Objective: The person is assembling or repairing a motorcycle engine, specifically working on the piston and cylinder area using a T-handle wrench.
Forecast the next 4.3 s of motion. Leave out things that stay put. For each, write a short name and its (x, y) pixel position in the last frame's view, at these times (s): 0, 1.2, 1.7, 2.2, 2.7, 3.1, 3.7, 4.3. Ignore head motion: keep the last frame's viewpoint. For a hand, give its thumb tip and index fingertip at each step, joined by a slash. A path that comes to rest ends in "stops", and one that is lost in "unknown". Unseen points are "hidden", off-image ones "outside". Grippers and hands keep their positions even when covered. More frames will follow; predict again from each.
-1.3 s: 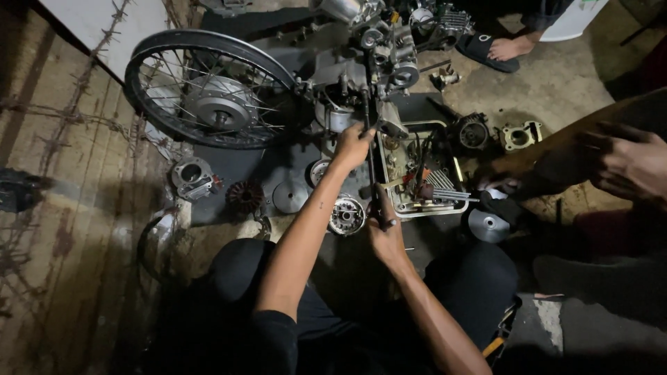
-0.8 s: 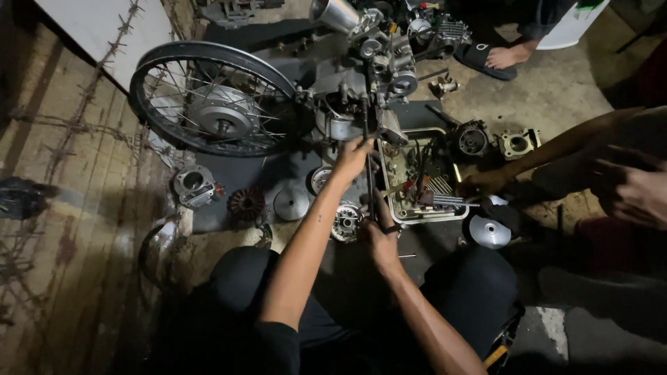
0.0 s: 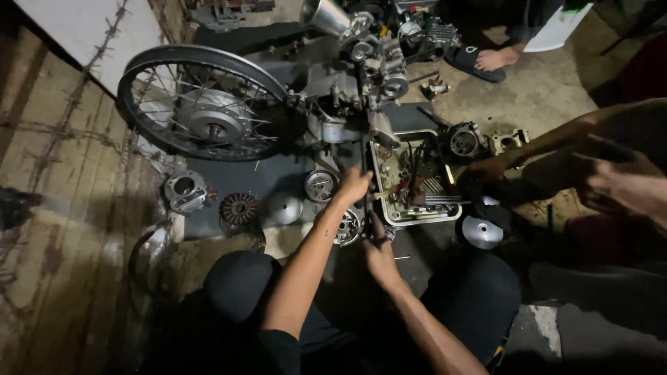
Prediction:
dark metal T-handle wrench: (366, 179) (377, 176) (377, 179) (376, 180) (377, 179) (377, 178) (350, 195) (343, 193)
left hand: (373, 172)/(368, 171) (384, 168)/(373, 159) (377, 167)/(369, 162) (378, 166)/(369, 162) (380, 164)/(371, 161) (377, 167)/(371, 160) (353, 189)/(349, 185) (345, 188)/(341, 178)
right hand: (364, 244)/(368, 212) (371, 238)/(379, 204) (372, 240)/(380, 203) (373, 246)/(381, 205) (372, 243)/(381, 201) (371, 232)/(381, 205) (351, 260)/(356, 224) (348, 247)/(349, 212)

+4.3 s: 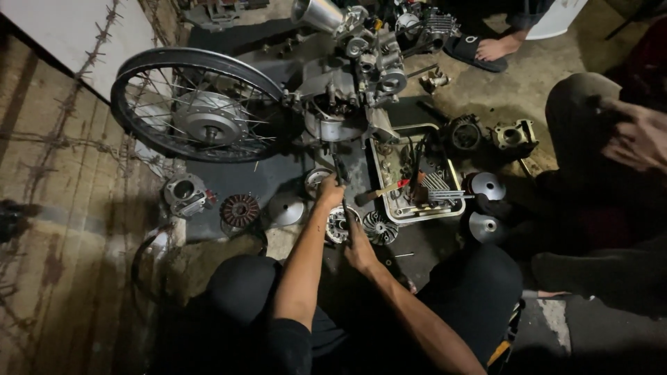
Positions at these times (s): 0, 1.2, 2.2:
right hand: (349, 246)/(348, 211) (335, 249)/(342, 214) (336, 237)/(344, 212)

